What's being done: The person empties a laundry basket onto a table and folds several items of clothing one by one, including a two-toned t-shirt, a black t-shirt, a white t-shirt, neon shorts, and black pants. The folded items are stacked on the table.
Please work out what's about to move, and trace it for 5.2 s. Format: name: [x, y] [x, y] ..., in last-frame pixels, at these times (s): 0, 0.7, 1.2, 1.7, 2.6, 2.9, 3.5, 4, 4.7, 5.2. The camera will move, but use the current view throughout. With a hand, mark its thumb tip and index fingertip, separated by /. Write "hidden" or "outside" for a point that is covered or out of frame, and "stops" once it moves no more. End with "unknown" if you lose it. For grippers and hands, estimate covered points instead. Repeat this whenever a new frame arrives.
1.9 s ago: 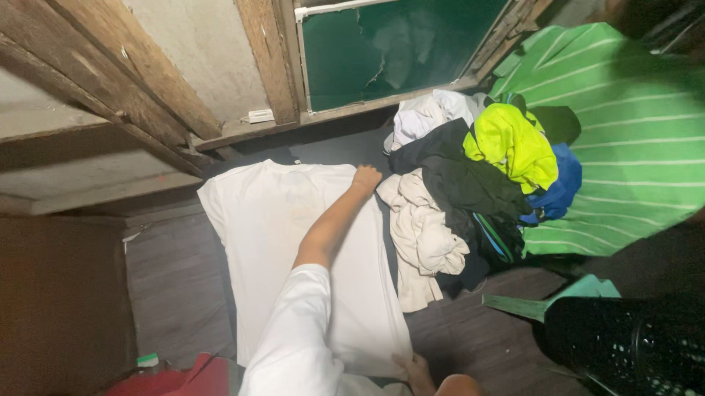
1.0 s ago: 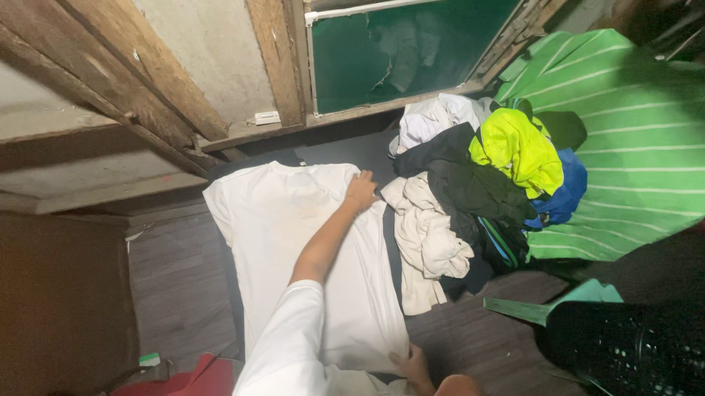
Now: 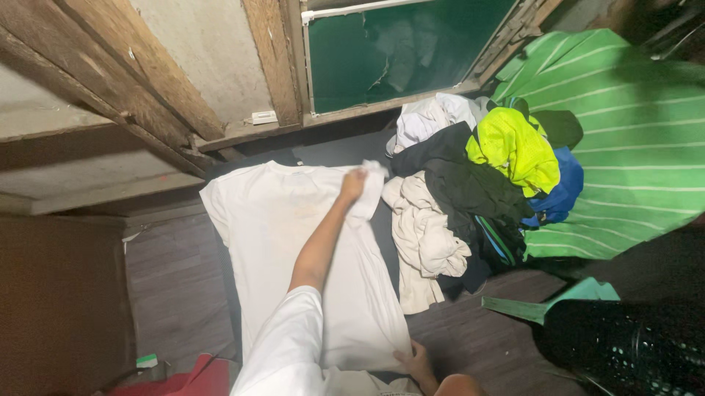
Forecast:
white t-shirt with orange print: [305, 259] [302, 256] [301, 252] [304, 254] [297, 247] [284, 247] [277, 245] [278, 244] stops
left hand: [369, 163]/[366, 162] [355, 178]/[348, 164] [341, 186]/[337, 175] [369, 173]/[359, 159] [212, 204]/[199, 212] [197, 203]/[195, 201] [191, 201]/[191, 204] [185, 202]/[191, 198] [207, 234]/[214, 243] [200, 231]/[201, 223]
right hand: [388, 347]/[394, 333] [392, 351]/[391, 334] [385, 338]/[390, 339] [387, 345]/[398, 340] [335, 300]/[346, 312] [235, 205]/[243, 205] [199, 184]/[204, 178] [202, 173]/[204, 176] [190, 200]/[184, 195] [178, 214]/[187, 196]

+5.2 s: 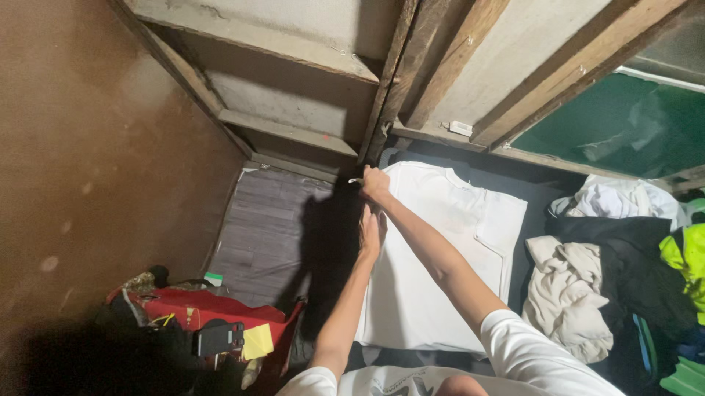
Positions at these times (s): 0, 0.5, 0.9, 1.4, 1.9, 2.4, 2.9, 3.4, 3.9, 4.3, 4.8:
white t-shirt with orange print: [437, 259] [441, 260] [444, 270] [443, 269] [441, 273] [428, 265] [412, 265] [423, 278] [464, 307] [458, 316] [466, 322]
left hand: [374, 210]/[371, 202] [404, 234]/[413, 221] [433, 246]/[430, 240] [524, 232]/[540, 221] [534, 217]/[529, 206] [435, 173]/[434, 168] [415, 186]/[399, 174] [409, 178]/[400, 174] [381, 218]/[374, 211] [380, 257]/[360, 250] [388, 253]/[377, 244]
right hand: [355, 183]/[367, 172] [423, 164]/[427, 169] [474, 233]/[469, 239] [499, 362]/[518, 361] [479, 369]/[497, 365] [398, 380]/[401, 352] [393, 361]/[417, 348] [437, 373]/[432, 367] outside/[532, 392] [552, 367]/[543, 362] [562, 377]/[556, 380]

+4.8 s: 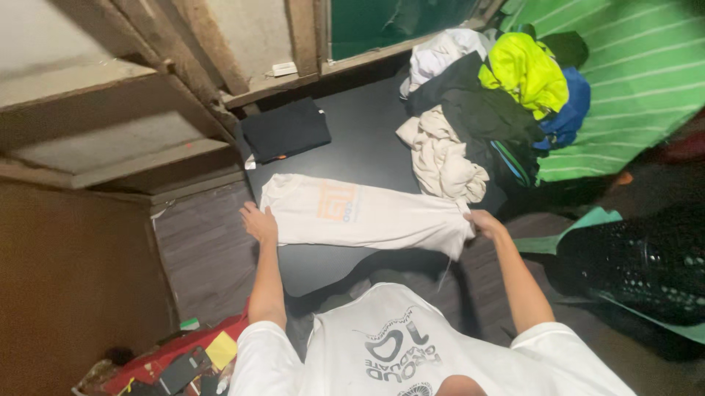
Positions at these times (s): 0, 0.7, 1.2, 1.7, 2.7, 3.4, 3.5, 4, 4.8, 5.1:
white t-shirt with orange print: [363, 217] [380, 216] [375, 215] [379, 216] [375, 214] [353, 215] [334, 215] [320, 212] [321, 218] [327, 214]
left hand: [270, 203]/[257, 203] [388, 199]/[388, 181] [339, 197]/[325, 172] [340, 201]/[326, 176] [310, 212]/[292, 189] [323, 203]/[328, 199] [313, 198]/[333, 196] [288, 211]/[259, 223] [280, 232]/[258, 243] [288, 230]/[272, 214]
right hand: [454, 210]/[455, 214] [468, 210]/[477, 206] [495, 195]/[480, 214] [471, 201]/[483, 195] [463, 219]/[467, 215] [403, 190]/[424, 170] [352, 184]/[368, 167] [339, 239]/[346, 223] [362, 204]/[375, 183] [375, 204]/[378, 196]

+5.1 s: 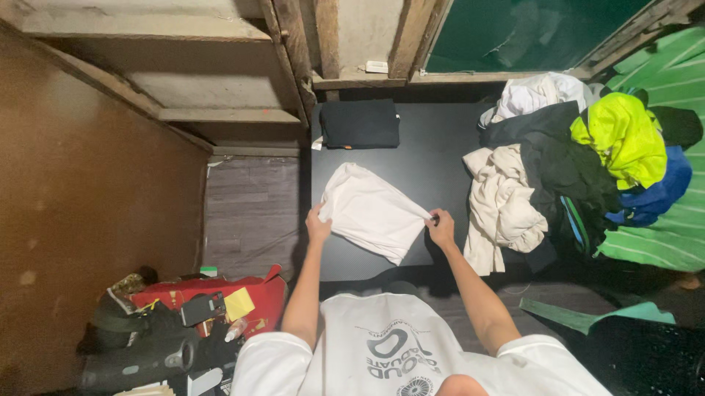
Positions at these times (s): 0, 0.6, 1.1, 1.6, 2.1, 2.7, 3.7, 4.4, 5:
white t-shirt with orange print: [374, 211] [370, 212] [360, 227] [361, 236] [363, 240] [363, 233] [358, 231] [361, 227] [362, 214]
left hand: [333, 215]/[323, 196] [392, 259]/[374, 258] [328, 279]/[332, 279] [385, 189]/[382, 182] [392, 170]/[382, 172] [338, 275]/[334, 270] [320, 282]/[316, 265] [331, 274]/[331, 263] [346, 199]/[315, 192]
right hand: [423, 216]/[428, 210] [414, 237]/[422, 237] [395, 268]/[399, 275] [398, 274]/[405, 280] [399, 274]/[406, 281] [390, 266]/[391, 273] [383, 264]/[388, 258] [394, 261]/[393, 252] [382, 193]/[399, 198]

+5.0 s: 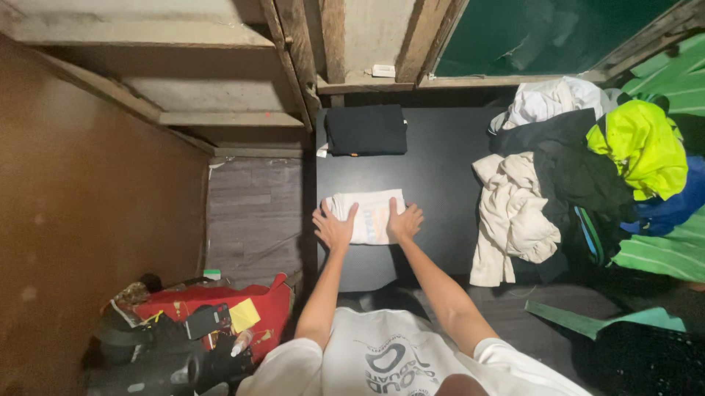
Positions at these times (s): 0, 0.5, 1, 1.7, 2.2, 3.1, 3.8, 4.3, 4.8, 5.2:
white t-shirt with orange print: [367, 217] [371, 165] [365, 116] [384, 114] [369, 122] stops
neon yellow shorts: [641, 147] [641, 147] [641, 147] [641, 147] [636, 151] [460, 100] [429, 129] [430, 120] [427, 150] [433, 249]
left hand: [354, 207]/[322, 199] [339, 155]/[334, 152] [355, 103]/[349, 92] [421, 98]/[408, 75] [638, 176]/[637, 146] [448, 51]/[471, 20] [367, 56]/[383, 54] [369, 85]/[383, 72] [391, 123]/[381, 116] [363, 244]/[346, 224]
right hand: [391, 201]/[409, 206] [402, 148]/[409, 150] [376, 103]/[382, 92] [606, 126]/[622, 116] outside [566, 119]/[547, 97] [521, 104]/[508, 91] [537, 101]/[549, 103] [537, 114]/[523, 123] [533, 291]/[513, 252]

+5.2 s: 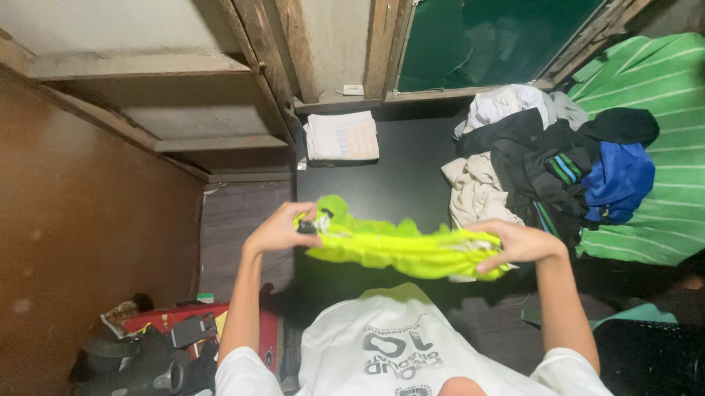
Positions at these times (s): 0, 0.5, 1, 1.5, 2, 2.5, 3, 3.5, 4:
neon yellow shorts: [402, 247] [385, 231] [375, 236] [372, 233] [346, 231] [336, 233] [344, 235] [361, 244] [355, 212]
left hand: [321, 235]/[305, 218] [335, 179]/[331, 165] [434, 301]/[443, 274] [428, 284]/[414, 281] [317, 266]/[312, 263] [301, 269]/[295, 272] [306, 272]/[293, 270] [328, 280]/[324, 270] [315, 196]/[305, 201]
right hand: [477, 266]/[460, 235] [425, 177]/[435, 173] [432, 186]/[438, 171] [430, 173]/[430, 166] [351, 165]/[362, 161] [359, 185]/[369, 179] [355, 281]/[378, 286] [396, 273]/[405, 258] [393, 201]/[403, 204]

